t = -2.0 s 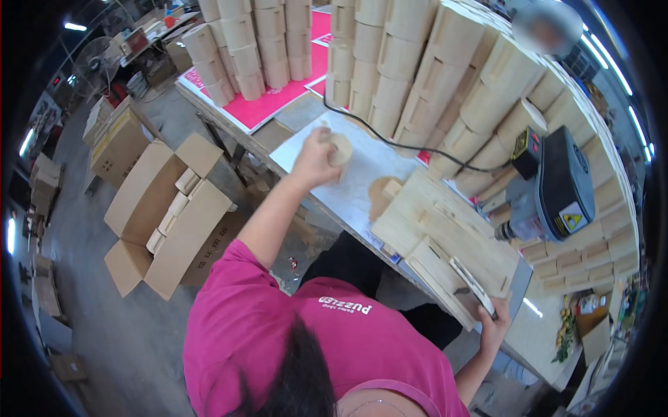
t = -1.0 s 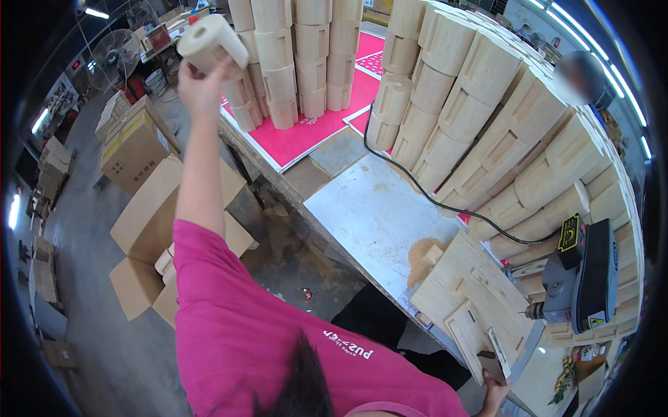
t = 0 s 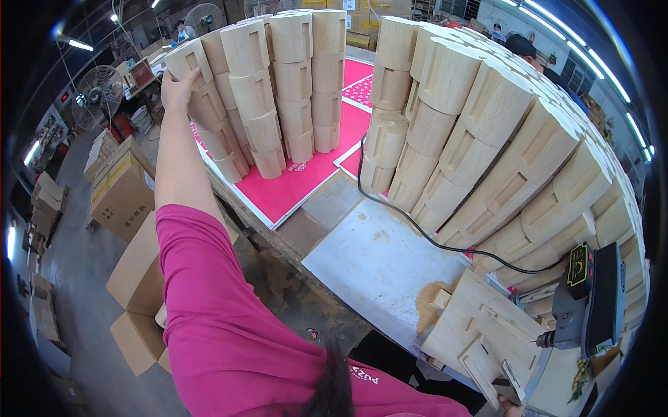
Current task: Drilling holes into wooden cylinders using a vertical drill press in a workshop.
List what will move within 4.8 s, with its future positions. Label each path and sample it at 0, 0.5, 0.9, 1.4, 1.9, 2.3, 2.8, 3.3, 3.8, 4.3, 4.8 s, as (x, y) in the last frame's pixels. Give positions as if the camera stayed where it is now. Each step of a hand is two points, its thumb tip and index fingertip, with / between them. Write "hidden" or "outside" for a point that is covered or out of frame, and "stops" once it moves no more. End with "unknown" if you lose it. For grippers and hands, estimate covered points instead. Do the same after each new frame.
slotted wooden cylinder: (385, 139) (385, 139) (385, 139) (385, 139) (385, 139) (385, 139) (385, 133) (378, 140) (464, 311) (491, 360) (479, 359)
left hand: (199, 71)/(177, 68) (210, 84)/(179, 77) (201, 84)/(173, 83) (345, 107)/(323, 79) (431, 96)/(395, 63) (394, 89)/(368, 70) (389, 149)/(367, 117) (385, 144)/(358, 120) (441, 315)/(457, 246) (467, 359)/(496, 328) (461, 360)/(489, 335)
right hand: (502, 381)/(509, 372) (502, 395)/(510, 384) (501, 397)/(512, 385) (497, 397)/(510, 386) (495, 395)/(508, 385) (495, 394)/(508, 384) (496, 393)/(509, 384) (497, 393)/(510, 383) (511, 387)/(520, 380) (510, 379)/(519, 369) (511, 375)/(520, 366)

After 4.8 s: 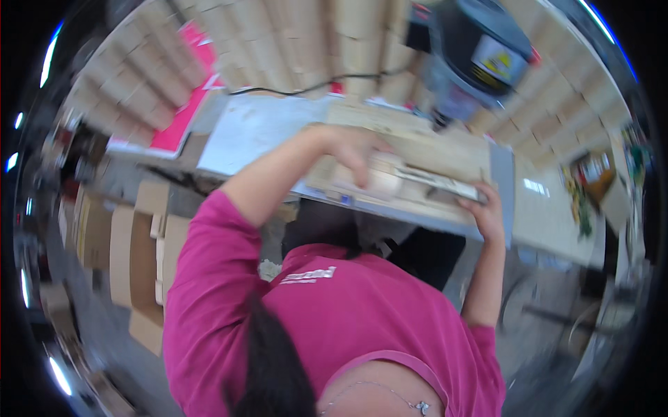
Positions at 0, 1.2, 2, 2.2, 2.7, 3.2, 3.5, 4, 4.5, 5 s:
slotted wooden cylinder: (374, 175) (424, 161) (412, 150) (411, 148) (412, 151) (414, 151) (431, 154) (426, 152) (434, 155) (435, 153)
wooden jig with metal guide: (426, 193) (439, 177) (432, 165) (431, 161) (438, 162) (440, 161) (452, 167) (446, 163) (458, 161) (461, 165)
drill press feed lever with red knob: (534, 56) (534, 56) (540, 63) (535, 60) (504, 135) (500, 142) (538, 62) (504, 116) (491, 139) (542, 57)
left hand: (357, 185)/(393, 155) (399, 189)/(396, 150) (387, 173)/(390, 144) (385, 171)/(387, 143) (390, 174)/(386, 152) (391, 174)/(389, 149) (404, 176)/(400, 153) (401, 176)/(397, 154) (412, 177)/(410, 152) (413, 175)/(412, 151)
right hand: (461, 202)/(468, 188) (469, 182)/(483, 169) (546, 64)/(542, 55) (526, 46)/(525, 47) (512, 158)/(503, 154) (496, 160)/(490, 159) (533, 50)/(527, 64) (524, 121)/(519, 132) (488, 162)/(481, 159) (537, 54)/(532, 56)

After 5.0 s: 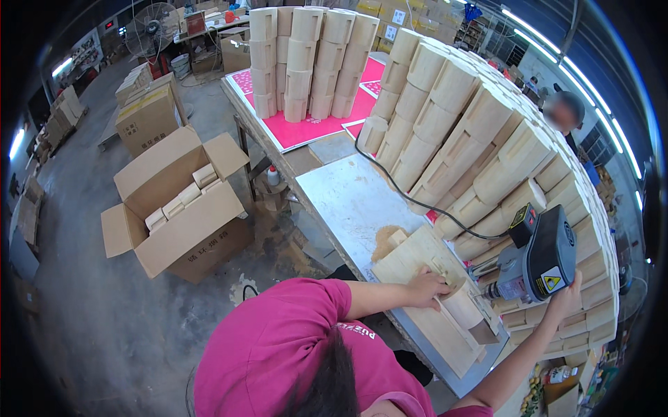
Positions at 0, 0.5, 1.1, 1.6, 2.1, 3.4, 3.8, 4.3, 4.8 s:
slotted wooden cylinder: (463, 305) (461, 307) (411, 276) (421, 294) (435, 318) (449, 292) (447, 291) (447, 291) (457, 303)
wooden jig with metal guide: (473, 323) (469, 322) (440, 331) (444, 330) (441, 338) (456, 311) (454, 310) (454, 310) (463, 322)
drill press feed lever with red knob: (575, 277) (572, 280) (568, 283) (568, 283) (568, 283) (570, 277) (530, 312) (511, 315) (569, 275)
left hand: (436, 310)/(447, 294) (437, 312)/(438, 295) (420, 255)/(407, 260) (430, 274)/(418, 275) (416, 318)/(423, 298) (421, 295)/(431, 282) (419, 293)/(434, 278) (418, 294)/(434, 279) (430, 305)/(444, 289)
right hand: (573, 272)/(569, 271) (483, 328)/(488, 324) (466, 352)/(471, 346) (467, 347)/(474, 340) (453, 353)/(467, 346) (572, 268)/(569, 263) (525, 326)/(522, 323) (490, 325)/(493, 321) (575, 267)/(567, 275)

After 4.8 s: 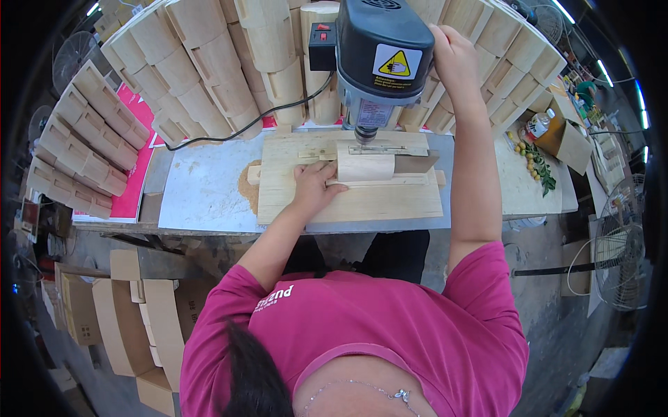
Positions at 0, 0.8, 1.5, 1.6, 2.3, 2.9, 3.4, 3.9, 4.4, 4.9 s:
slotted wooden cylinder: (365, 163) (368, 162) (370, 162) (368, 161) (320, 190) (279, 200) (316, 198) (353, 188) (348, 162) (347, 162)
wooden jig with metal guide: (388, 171) (390, 169) (396, 168) (394, 167) (385, 211) (378, 220) (367, 209) (375, 197) (370, 169) (370, 169)
drill press feed lever with red knob: (435, 40) (419, 128) (444, 43) (441, 43) (444, 43) stops
left hand: (344, 189)/(340, 165) (345, 189)/(340, 166) (350, 189)/(343, 164) (350, 189)/(343, 163) (298, 209)/(291, 192) (250, 177)/(258, 188) (290, 181)/(291, 195) (332, 217)/(326, 190) (328, 192)/(323, 164) (325, 191)/(322, 165)
right hand: (437, 27)/(439, 41) (413, 156)/(409, 152) (435, 36)/(434, 34) (436, 59)/(439, 46) (421, 200)/(420, 192) (424, 216)/(425, 200) (408, 208)/(408, 192) (404, 192)/(408, 172) (396, 165)/(400, 145) (450, 29)/(442, 27)

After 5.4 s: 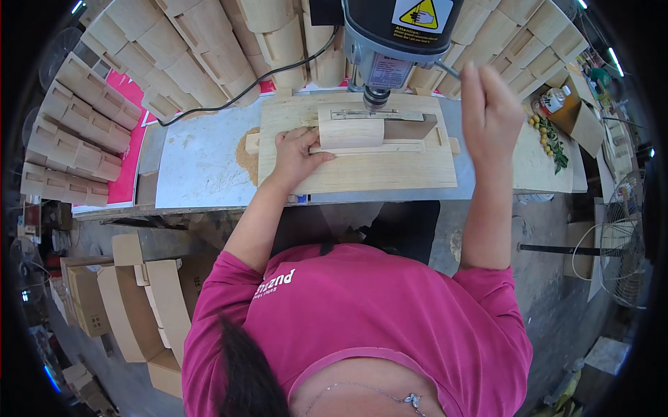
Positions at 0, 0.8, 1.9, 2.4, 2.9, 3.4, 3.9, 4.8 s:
slotted wooden cylinder: (351, 127) (355, 128) (379, 125) (376, 126) (380, 125) (279, 166) (289, 178) (192, 167)
wooden jig with metal guide: (378, 136) (381, 136) (402, 131) (406, 129) (408, 129) (390, 189) (369, 190) (378, 176)
drill press feed lever with red knob: (451, 71) (456, 54) (438, 91) (473, 46) (466, 2) (466, 2) (466, 2) hidden
left hand: (330, 160)/(327, 132) (336, 160)/(332, 134) (354, 157)/(346, 137) (359, 154)/(351, 127) (367, 154)/(355, 132) (267, 163)/(264, 159) (262, 158)/(264, 170) (220, 171)/(187, 167)
right hand: (462, 74)/(465, 71) (466, 29)/(469, 44) (429, 118)/(424, 114) (474, 28)/(468, 31) (434, 99)/(435, 87) (430, 176)/(429, 165) (417, 186)/(416, 169) (426, 182)/(424, 165)

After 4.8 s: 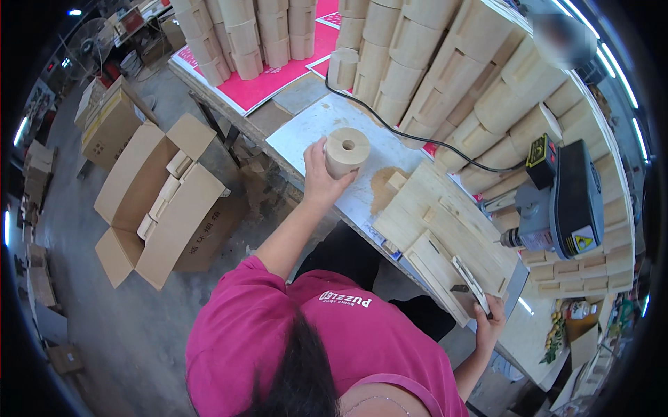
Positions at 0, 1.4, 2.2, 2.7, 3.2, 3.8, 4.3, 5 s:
slotted wooden cylinder: (345, 152) (227, 72) (223, 74) (231, 70) stops
slotted wooden cylinder: (342, 69) (342, 69) (342, 69) (346, 67) (336, 72) (395, 171) (418, 236) (429, 242)
left hand: (355, 174)/(334, 145) (236, 76)/(217, 75) (237, 81)/(219, 79) (346, 74)/(328, 52) (337, 86)/(321, 64) (398, 155)/(403, 132) (436, 235)/(440, 221) (454, 237)/(452, 233)
right hand: (474, 308)/(483, 296) (477, 314)/(484, 305) (476, 313)/(484, 303) (475, 314)/(483, 303) (472, 309)/(481, 299) (477, 308)/(486, 297) (482, 286)/(488, 274) (481, 286)/(488, 275)

